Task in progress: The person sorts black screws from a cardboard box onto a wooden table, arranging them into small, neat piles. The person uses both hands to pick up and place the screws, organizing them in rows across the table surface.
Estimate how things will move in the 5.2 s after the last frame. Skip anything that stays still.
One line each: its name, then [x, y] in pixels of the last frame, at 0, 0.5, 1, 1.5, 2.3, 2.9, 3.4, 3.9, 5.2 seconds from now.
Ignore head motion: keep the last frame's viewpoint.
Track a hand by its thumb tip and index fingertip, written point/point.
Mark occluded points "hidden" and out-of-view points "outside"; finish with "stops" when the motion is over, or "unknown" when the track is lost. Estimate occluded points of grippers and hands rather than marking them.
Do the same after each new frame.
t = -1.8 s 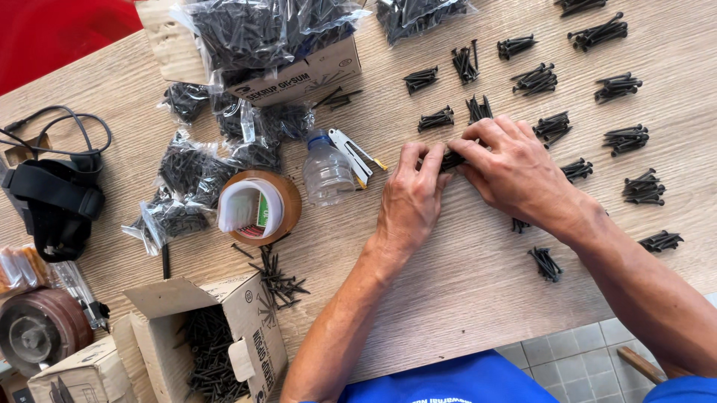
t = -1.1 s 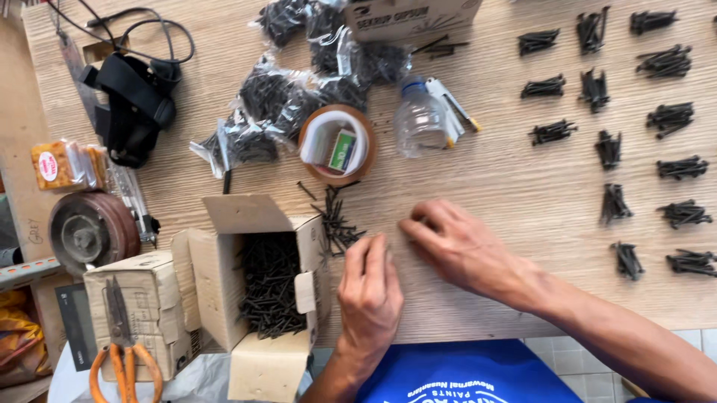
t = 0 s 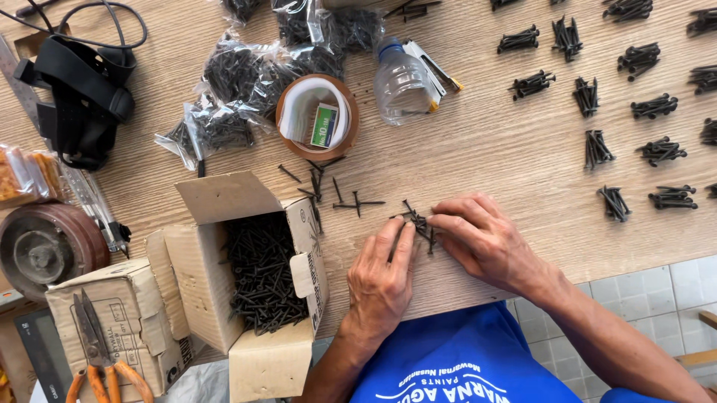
bunch of black screws: [418, 223] [414, 223] [421, 226] [423, 230] [426, 241] [425, 249] [418, 253] [418, 262] [413, 266]
left hand: [415, 242]/[411, 223] [411, 241]/[411, 230] [412, 247]/[411, 245] [416, 246]/[421, 238] [404, 257]/[421, 235] [404, 255]/[424, 245] [417, 261]/[406, 235] [416, 267]/[412, 255] [409, 272]/[408, 258]
right hand: [441, 233]/[429, 219] [436, 252]/[433, 245] [436, 253]/[433, 232] [446, 250]/[435, 250] [459, 248]/[441, 246] [437, 216]/[415, 208] [429, 250]/[416, 240] [447, 225]/[435, 222] [399, 231]/[404, 223]

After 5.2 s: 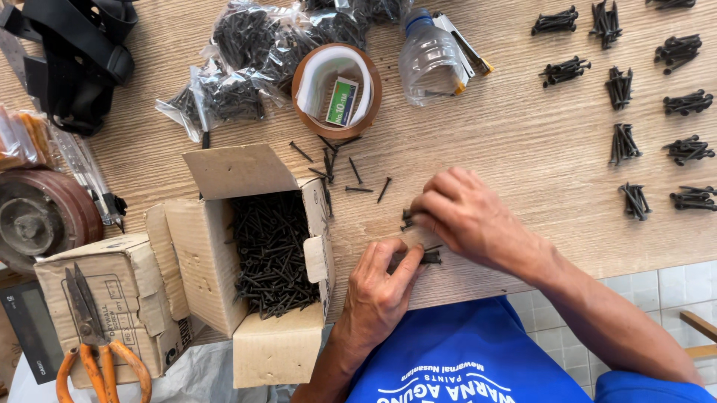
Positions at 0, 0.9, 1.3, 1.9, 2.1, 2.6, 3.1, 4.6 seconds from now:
bunch of black screws: [426, 255] [496, 207] [561, 126] [565, 123] [571, 120] stops
bunch of black screws: [342, 172] [342, 172] [342, 172] [342, 172] [342, 172] [347, 177] [365, 192] [387, 215]
left hand: [421, 261]/[421, 246] [488, 215]/[494, 199] [553, 137]/[558, 116] [553, 139]/[562, 105] [555, 144]/[567, 102] [363, 213]/[359, 187] [362, 234]/[369, 197] [376, 228]/[390, 219]
right hand: [412, 219]/[418, 210] [510, 209]/[498, 199] [574, 123]/[568, 118] [571, 130]/[574, 110] [573, 135]/[578, 107] [438, 206]/[415, 193] [386, 211]/[382, 211] [388, 170]/[378, 163]

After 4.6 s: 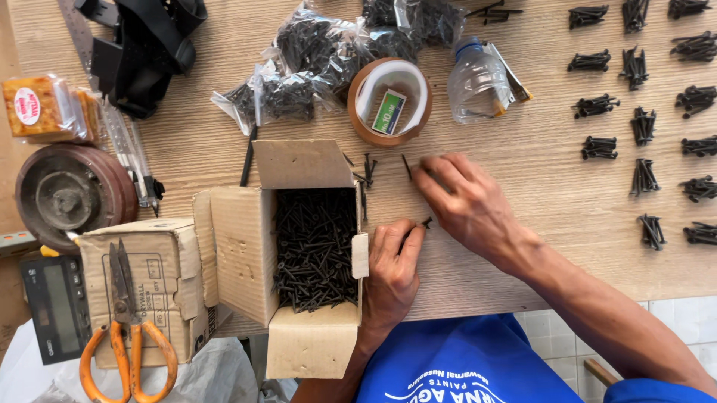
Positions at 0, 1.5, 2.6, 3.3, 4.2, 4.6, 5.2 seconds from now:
bunch of black screws: [421, 225] [434, 232] hidden [443, 239] stops
left hand: [411, 236]/[425, 228] [423, 241]/[436, 235] [425, 246]/[437, 242] [434, 247]/[443, 244] stops
right hand: [424, 182]/[415, 175] [458, 200]/[460, 197] [390, 186]/[363, 176] [465, 208]/[461, 193] [462, 191]/[466, 188] [491, 181]/[497, 174] [462, 171]/[463, 163]

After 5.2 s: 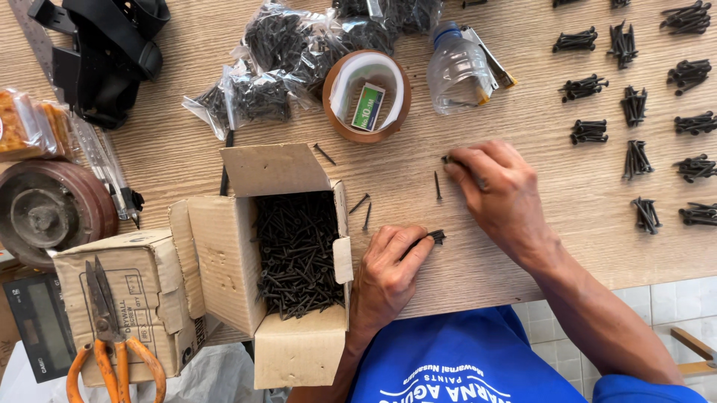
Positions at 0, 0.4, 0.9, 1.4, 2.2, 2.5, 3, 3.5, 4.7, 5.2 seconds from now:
bunch of black screws: [432, 237] [433, 237] [435, 265] [421, 251] [498, 227] [565, 199] [598, 176] [606, 172] stops
pair of black screws: hidden hidden hidden hidden hidden hidden hidden hidden [447, 245] [436, 230]
left hand: [423, 244]/[433, 242] [425, 245]/[433, 244] [428, 269]/[431, 270] [425, 264]/[416, 257] [477, 242]/[495, 229] [549, 206]/[569, 194] [578, 188]/[602, 157] [577, 195]/[587, 164] [457, 256]/[446, 243] [434, 237]/[432, 219]
right hand: [448, 162]/[449, 154] [427, 189]/[425, 177] [381, 249]/[385, 246] [436, 246]/[414, 239] [508, 238]/[493, 222] [571, 204]/[562, 192] [596, 181]/[591, 165] [593, 188]/[600, 163] [451, 241]/[422, 220] [461, 234]/[441, 224]

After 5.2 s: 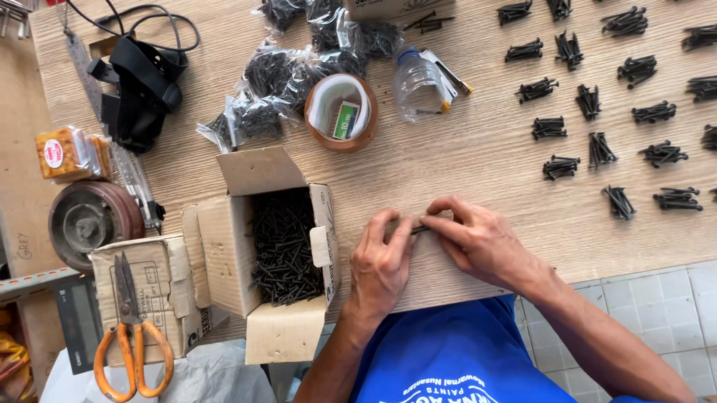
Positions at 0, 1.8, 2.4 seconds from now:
left hand: [415, 234]/[412, 218] [383, 219]/[375, 228] [409, 230]/[415, 223]
right hand: [443, 232]/[422, 223] [287, 257]/[285, 252] [409, 168]/[406, 167]

